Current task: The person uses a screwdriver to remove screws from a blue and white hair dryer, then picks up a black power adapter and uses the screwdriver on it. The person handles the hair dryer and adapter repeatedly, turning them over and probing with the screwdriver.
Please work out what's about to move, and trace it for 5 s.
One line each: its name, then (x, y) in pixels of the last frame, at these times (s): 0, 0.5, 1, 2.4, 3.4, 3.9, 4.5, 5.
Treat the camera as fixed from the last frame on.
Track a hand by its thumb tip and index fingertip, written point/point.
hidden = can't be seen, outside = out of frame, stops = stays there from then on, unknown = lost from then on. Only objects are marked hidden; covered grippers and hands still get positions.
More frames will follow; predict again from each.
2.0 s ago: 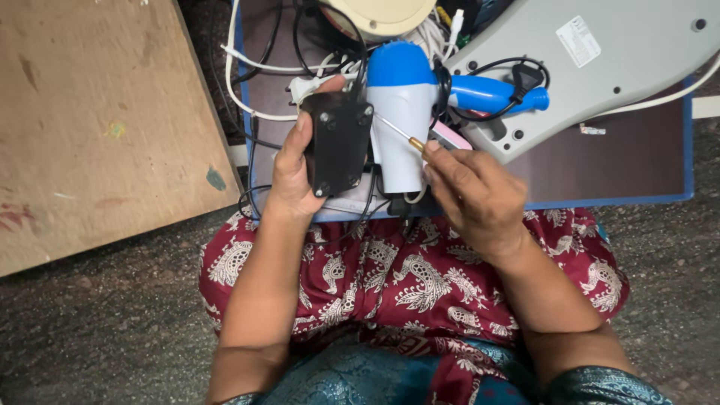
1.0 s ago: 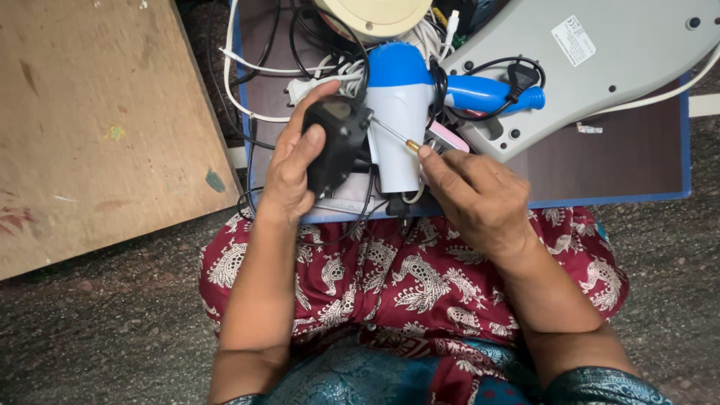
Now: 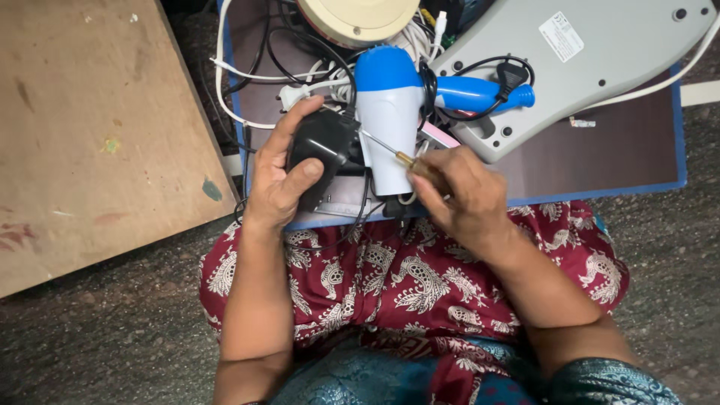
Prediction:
black power adapter: (323, 155) (322, 154) (264, 148) (265, 161) (271, 164) (285, 162) (279, 161) (285, 165)
screwdriver with amber handle: (405, 159) (407, 156) (381, 197) (369, 217) (364, 211) (357, 200) (354, 203) (359, 196)
left hand: (320, 166)/(316, 101) (318, 164)/(315, 101) (210, 140)/(239, 80) (208, 150)/(226, 83) (221, 159)/(233, 82) (272, 170)/(243, 83) (255, 161)/(242, 78) (251, 159)/(253, 81)
right hand: (411, 173)/(424, 158) (420, 176)/(431, 161) (399, 211)/(402, 189) (395, 225)/(380, 216) (392, 224)/(376, 215) (373, 215)/(374, 206) (358, 212)/(363, 197) (367, 197)/(358, 193)

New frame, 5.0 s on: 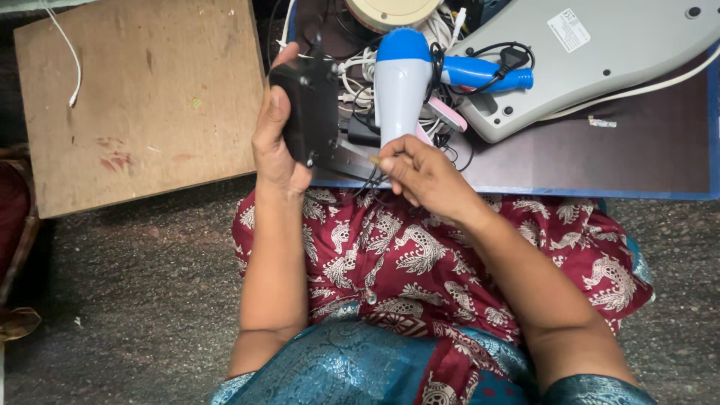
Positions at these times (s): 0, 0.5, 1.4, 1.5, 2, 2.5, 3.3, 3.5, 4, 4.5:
black power adapter: (307, 109) (314, 108) (315, 108) (317, 109) (319, 112) (320, 120) (339, 133) (339, 135) (339, 138) (335, 141)
screwdriver with amber handle: (376, 161) (362, 167) (363, 166) (363, 166) (372, 179) (369, 183) (396, 131) (397, 130) (408, 151) (404, 151)
left hand: (277, 90)/(293, 45) (279, 73)/(299, 43) (284, 74)/(304, 45) (286, 76)/(305, 49) (306, 90)/(304, 56) (306, 99)/(309, 66) (320, 105)/(335, 77) (326, 108)/(335, 77) (340, 128)/(334, 83) (338, 130)/(332, 88)
right hand: (381, 161)/(376, 160) (379, 180)/(367, 161) (382, 178)/(368, 158) (384, 177)/(368, 158) (376, 191)/(389, 161) (381, 177)/(379, 191) (406, 147)/(409, 125) (411, 142)/(407, 124) (424, 142)/(407, 154) (412, 147)/(407, 163)

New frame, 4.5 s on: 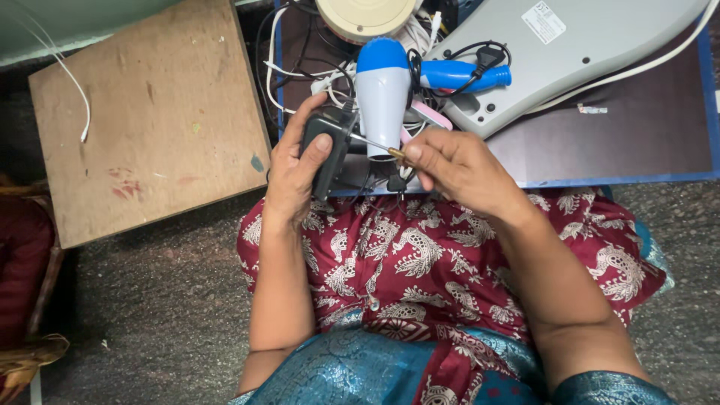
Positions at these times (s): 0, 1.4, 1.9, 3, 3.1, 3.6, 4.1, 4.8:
screwdriver with amber handle: (396, 153) (420, 117) (394, 138) (395, 138) (393, 135) (397, 141) stops
left hand: (329, 139)/(321, 99) (311, 127)/(337, 105) (290, 125)/(322, 102) (299, 137)/(311, 100) (295, 134)/(310, 98) (300, 132)/(317, 101) (313, 140)/(314, 99) (310, 138)/(315, 103)
right hand: (404, 149)/(401, 164) (426, 138)/(426, 102) (412, 154)/(400, 130) (407, 153)/(413, 136) (406, 146)/(411, 133) (408, 156)/(409, 137) (408, 144)/(402, 132) (400, 156)/(421, 135)

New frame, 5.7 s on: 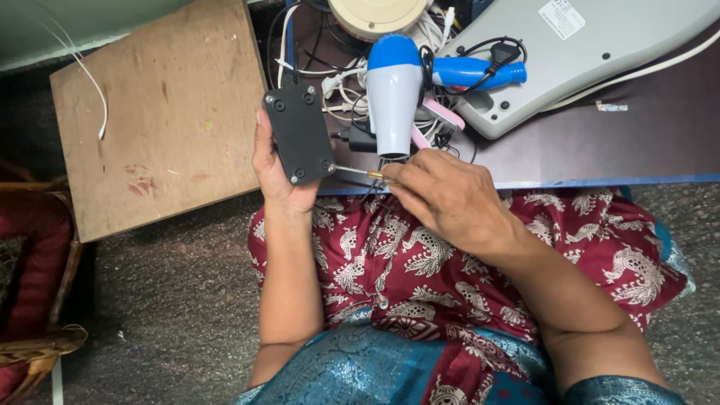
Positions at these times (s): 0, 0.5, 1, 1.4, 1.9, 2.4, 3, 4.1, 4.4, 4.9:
black power adapter: (299, 134) (302, 134) (313, 135) (292, 135) (300, 142) (319, 145) (352, 130) (370, 121) (369, 155) (333, 159)
screwdriver with amber handle: (377, 175) (373, 175) (380, 177) (420, 138) (409, 147) (410, 142) (435, 133) (466, 93) (427, 125) (441, 114)
left hand: (256, 114)/(291, 100) (259, 113)/(294, 97) (288, 116)/(294, 87) (270, 124)/(289, 90) (250, 118)/(296, 81) (271, 130)/(297, 85) (380, 158)/(346, 105) (338, 154)/(316, 86) (338, 205)/(329, 115) (359, 202)/(327, 121)
right hand: (393, 193)/(384, 171) (392, 193)/(380, 172) (383, 195)/(393, 169) (434, 147)/(435, 148) (420, 158)/(426, 147) (418, 161)/(428, 138) (439, 152)/(449, 130) (444, 117)/(446, 122) (415, 151)/(414, 128) (441, 139)/(450, 97)

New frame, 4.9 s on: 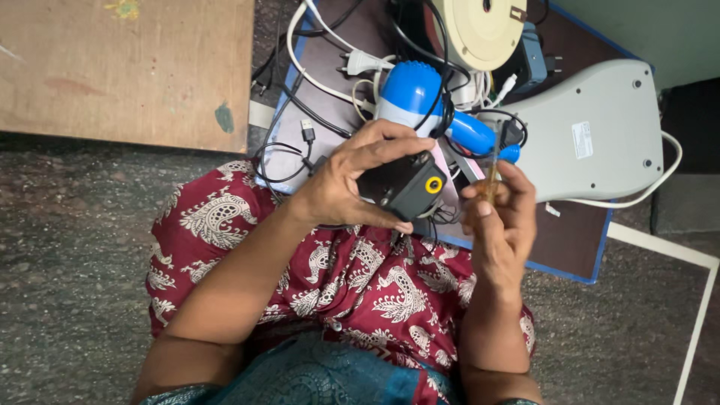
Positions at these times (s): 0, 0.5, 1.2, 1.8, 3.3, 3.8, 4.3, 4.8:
black power adapter: (403, 185) (419, 195) (462, 210) (462, 203) (395, 121) (405, 135) (379, 126) (408, 141)
screwdriver with amber handle: (492, 178) (487, 246) (608, 253) (472, 157) (432, 191) (439, 195) (438, 203) (426, 208)
left hand: (407, 236)/(426, 147) (420, 238)/(447, 167) (457, 228)/(483, 175) (445, 221)/(507, 181) (363, 125)/(391, 65) (380, 152)/(400, 84) (342, 102)/(375, 64) (389, 163)/(403, 89)
right hand: (486, 201)/(504, 167) (501, 272)/(512, 247) (605, 269)/(626, 243) (476, 193)/(461, 158) (440, 218)/(447, 196) (441, 210)/(455, 195) (439, 220)/(454, 199) (433, 219)/(429, 209)

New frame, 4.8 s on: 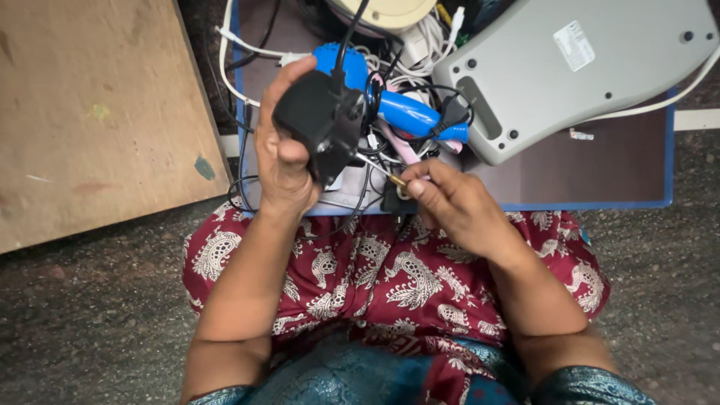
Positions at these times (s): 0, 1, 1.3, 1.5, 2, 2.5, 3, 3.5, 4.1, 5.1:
black power adapter: (318, 124) (323, 140) (329, 132) (327, 135) (328, 141) (325, 143) (315, 117) (283, 68) (288, 101) (297, 97)
screwdriver with amber handle: (397, 181) (398, 160) (422, 161) (437, 150) (426, 143) (425, 144) (417, 140) (388, 100) (406, 114) (396, 123)
left hand: (284, 159)/(307, 69) (267, 120)/(302, 59) (293, 123)/(310, 75) (297, 127)/(310, 80) (320, 145)/(308, 78) (315, 144)/(306, 79) (333, 152)/(297, 57) (313, 112)/(281, 12) (272, 84)/(276, 29) (319, 129)/(281, 40)
right hand: (406, 192)/(403, 181) (405, 183)/(392, 159) (435, 182)/(435, 144) (445, 175)/(456, 145) (439, 169)/(441, 140) (438, 167)/(443, 138) (425, 162)/(430, 135) (411, 117)/(412, 88) (414, 137)/(425, 102) (411, 135)/(407, 108)

